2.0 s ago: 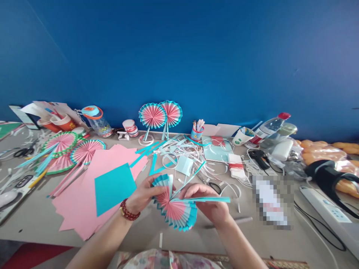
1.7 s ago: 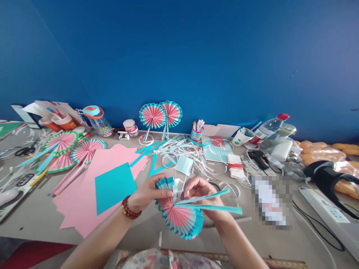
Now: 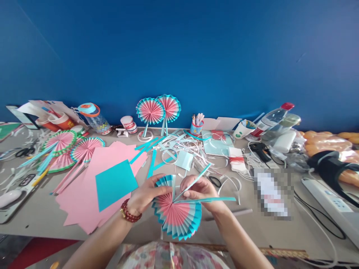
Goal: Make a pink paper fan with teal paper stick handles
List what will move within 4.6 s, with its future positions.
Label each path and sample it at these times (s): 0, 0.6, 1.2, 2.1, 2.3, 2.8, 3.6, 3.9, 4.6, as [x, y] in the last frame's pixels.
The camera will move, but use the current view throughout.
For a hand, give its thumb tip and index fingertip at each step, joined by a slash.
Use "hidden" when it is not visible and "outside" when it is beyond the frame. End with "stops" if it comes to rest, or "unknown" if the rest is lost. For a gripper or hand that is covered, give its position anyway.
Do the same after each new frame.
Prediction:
pink and teal pleated paper fan with teal handles: [176, 209] [178, 210] [179, 212] [179, 218] [177, 215] [173, 172] [166, 167] [166, 165] [167, 156]
left hand: [173, 188]/[172, 179] [177, 190]/[177, 182] [179, 192]/[180, 183] [182, 198]/[182, 191] [180, 190]/[183, 180] unknown
right hand: [184, 195]/[186, 191] [181, 191]/[185, 186] [181, 191]/[185, 184] [185, 192]/[182, 184] [186, 186]/[187, 183] [193, 174]/[195, 172] [190, 179]/[182, 174] [203, 192]/[179, 188] [179, 171]/[175, 172]

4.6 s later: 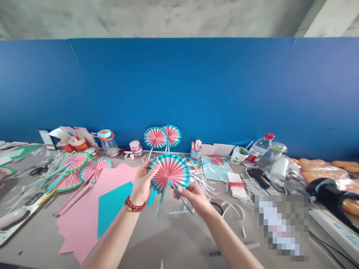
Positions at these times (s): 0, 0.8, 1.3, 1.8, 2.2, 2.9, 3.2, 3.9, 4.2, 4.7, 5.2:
pink and teal pleated paper fan with teal handles: [169, 176] [175, 171] [180, 169] [177, 170] [179, 168] [172, 169] [170, 166] [182, 168] [183, 168] [184, 167] [169, 165]
left hand: [160, 165]/[157, 159] [172, 180]/[169, 173] [177, 187]/[177, 175] [177, 186]/[177, 179] [179, 186]/[181, 190] [169, 181]/[176, 193] [169, 182]/[177, 190] [180, 188]/[182, 188] [182, 190]/[179, 192] [181, 189]/[181, 190] [175, 188]/[173, 187]
right hand: [179, 189]/[176, 191] [177, 183]/[175, 181] [181, 180]/[182, 184] [180, 181]/[181, 180] [181, 182]/[183, 183] [181, 186]/[179, 183] [188, 177]/[189, 170] [187, 178]/[187, 174] [187, 178]/[188, 175] [188, 177]/[188, 175] [181, 198]/[181, 187]

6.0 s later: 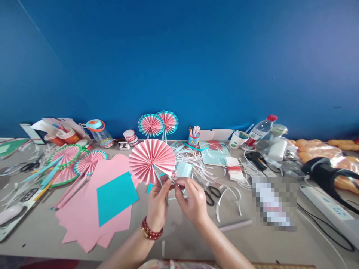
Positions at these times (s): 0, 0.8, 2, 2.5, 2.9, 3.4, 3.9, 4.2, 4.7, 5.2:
pink and teal pleated paper fan with teal handles: [152, 162] [158, 162] [169, 181] [161, 213] [179, 231] [179, 233] [177, 233] [175, 233] [180, 232] [167, 173]
left hand: [171, 180]/[171, 177] [172, 181]/[171, 180] [174, 213]/[171, 226] [174, 185]/[175, 190] [175, 184]/[176, 191] [176, 183]/[176, 192] [178, 185]/[177, 192] [178, 187]/[176, 196] [176, 184]/[175, 193] [158, 183]/[159, 176]
right hand: [179, 186]/[175, 187] [178, 185]/[176, 187] [188, 185]/[186, 189] [184, 179]/[181, 173] [180, 181]/[180, 186] [178, 179]/[181, 184] [178, 177]/[182, 183] [178, 168]/[184, 176] [174, 174]/[183, 184] [185, 179]/[183, 180]

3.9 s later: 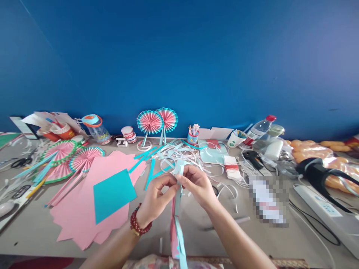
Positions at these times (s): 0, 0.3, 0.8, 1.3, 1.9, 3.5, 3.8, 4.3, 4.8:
pink and teal pleated paper fan with teal handles: [177, 232] [175, 232] [179, 230] [167, 171] [156, 173] [154, 176] [159, 174] [163, 172] [163, 171]
left hand: [178, 183]/[176, 191] [178, 185]/[176, 194] [176, 183]/[174, 191] [157, 181]/[158, 174] [149, 177]/[148, 172] unknown
right hand: [178, 175]/[182, 181] [178, 166]/[184, 175] [174, 173]/[183, 182] [185, 177]/[184, 178] [190, 199]/[184, 191] [173, 176]/[173, 170] [178, 173]/[178, 169] [182, 170]/[182, 168] [182, 172]/[180, 165]

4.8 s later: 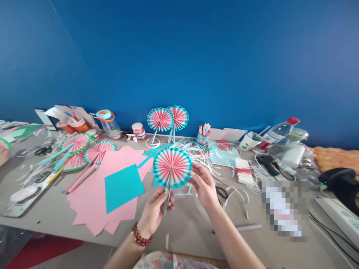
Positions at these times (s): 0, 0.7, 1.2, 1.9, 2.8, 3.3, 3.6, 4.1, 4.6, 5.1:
pink and teal pleated paper fan with teal handles: [172, 169] [180, 171] [179, 172] [178, 176] [188, 195] [190, 197] [189, 195] [188, 194] stops
left hand: [169, 191]/[169, 196] [171, 192]/[174, 193] [174, 193]/[174, 195] [175, 197]/[174, 201] [192, 218]/[187, 223] [194, 218]/[189, 224] [192, 216]/[187, 222] [190, 216]/[186, 222] [191, 218]/[187, 228] [186, 216]/[181, 227]
right hand: [192, 172]/[190, 164] [185, 183]/[186, 176] [184, 184]/[186, 175] [183, 186]/[185, 177] [195, 231]/[197, 234] [197, 231]/[198, 238] [195, 228]/[197, 236] [191, 224]/[195, 236] [191, 224]/[197, 236] [187, 225]/[192, 238]

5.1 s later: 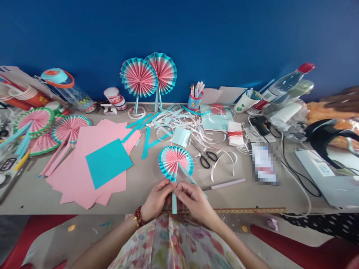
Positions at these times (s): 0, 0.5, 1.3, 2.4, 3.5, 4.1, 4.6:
pink and teal pleated paper fan with teal handles: [176, 164] [175, 163] [172, 148] [173, 100] [133, 84] [131, 91] [122, 106]
pink and teal pleated paper fan with teal handles: [139, 78] [139, 78] [139, 78] [141, 83] [94, 65] [91, 78] [92, 70]
left hand: [176, 182]/[172, 191] [179, 187]/[178, 182] [154, 173]/[158, 150] [129, 76]/[125, 69] [72, 66]/[73, 69] [68, 78]/[69, 80] [61, 74]/[62, 76]
right hand: [177, 190]/[182, 201] [200, 172]/[200, 166] [187, 152]/[186, 144] [190, 90]/[190, 93] [144, 76]/[148, 77] [138, 80]/[141, 79] [114, 116]/[115, 108]

